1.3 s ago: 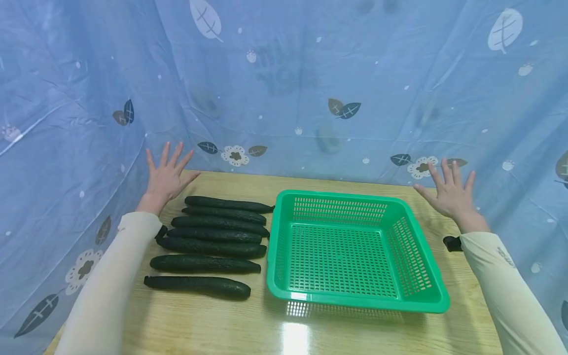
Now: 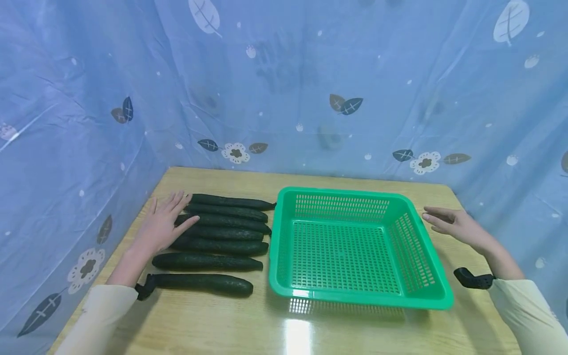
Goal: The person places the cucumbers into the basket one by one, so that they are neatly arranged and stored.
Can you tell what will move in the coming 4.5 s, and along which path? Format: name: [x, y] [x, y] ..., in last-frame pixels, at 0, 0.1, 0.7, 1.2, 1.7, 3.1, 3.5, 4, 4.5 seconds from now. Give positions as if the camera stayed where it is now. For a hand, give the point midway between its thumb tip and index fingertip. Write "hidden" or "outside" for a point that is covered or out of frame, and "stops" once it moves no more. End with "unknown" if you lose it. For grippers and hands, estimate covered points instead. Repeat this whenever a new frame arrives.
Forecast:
dark green cucumber: [201, 283] [201, 283] [201, 283] [201, 283] [201, 282] [199, 284] [197, 278] [193, 258] [209, 235]
left hand: [193, 208] [193, 213] [192, 240] [204, 264] [212, 283] [213, 285] [212, 280] [207, 254] [223, 233]
right hand: [429, 214] [428, 217] [427, 227] stops

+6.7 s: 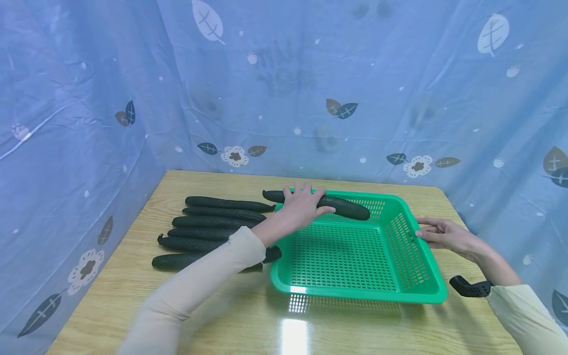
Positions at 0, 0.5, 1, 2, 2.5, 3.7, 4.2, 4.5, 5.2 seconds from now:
dark green cucumber: [317, 202] [332, 201] [340, 211] [333, 224] [334, 228] stops
left hand: [334, 200] [348, 199] [355, 206] [349, 221] [347, 224] [352, 206] [343, 200] [336, 202] [299, 207]

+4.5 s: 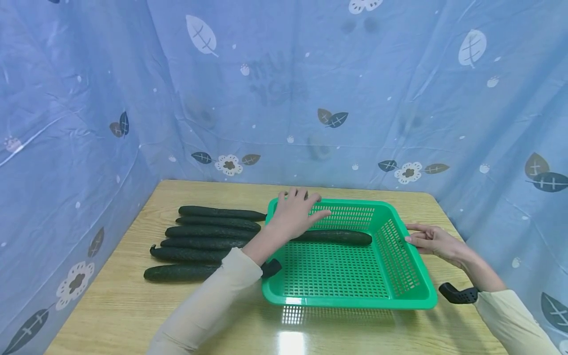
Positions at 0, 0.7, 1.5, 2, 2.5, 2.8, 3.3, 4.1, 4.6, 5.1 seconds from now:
dark green cucumber: [200, 272] [200, 272] [200, 272] [200, 272] [201, 273] [200, 274] [198, 278] [189, 264] [188, 249] [206, 234]
left hand: [328, 208] [292, 213] [254, 241] [230, 264] [210, 274] [209, 275] [206, 278] [199, 265] [197, 249] [215, 236]

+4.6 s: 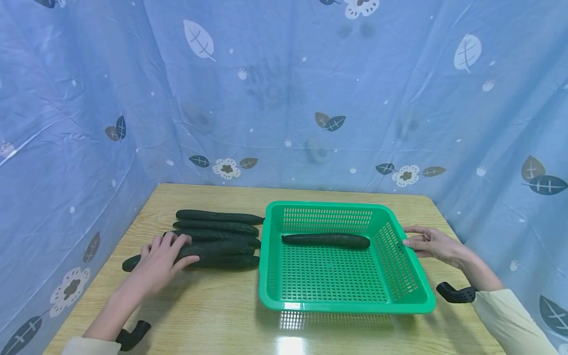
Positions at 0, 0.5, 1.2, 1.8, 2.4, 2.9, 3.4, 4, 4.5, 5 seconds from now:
dark green cucumber: [186, 252] [203, 238] [239, 228] [267, 222] [302, 218] [327, 220] [339, 229] [337, 240] [332, 246] [332, 247]
left hand: [195, 252] [213, 240] [247, 229] [274, 223] [308, 220] [334, 222] [348, 225] [348, 235] [344, 241] [343, 246]

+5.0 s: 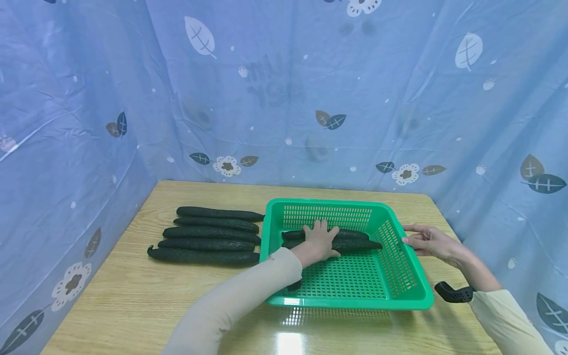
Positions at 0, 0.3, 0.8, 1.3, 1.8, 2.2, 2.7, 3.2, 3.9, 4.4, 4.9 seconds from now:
left hand: [342, 244] [340, 242] [338, 241] [338, 232] [334, 221] [323, 222] [306, 221] [284, 221] [249, 240] [222, 256] [218, 263]

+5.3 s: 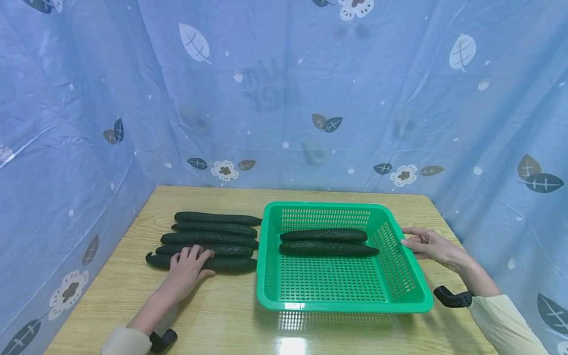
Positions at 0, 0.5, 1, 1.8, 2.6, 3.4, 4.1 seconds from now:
dark green cucumber with curled tip: [201, 263] [201, 262] [197, 258] [199, 231] [238, 227] [280, 227] [313, 233]
left hand: [215, 266] [212, 264] [212, 258] [213, 230] [254, 224] [299, 225] [332, 231]

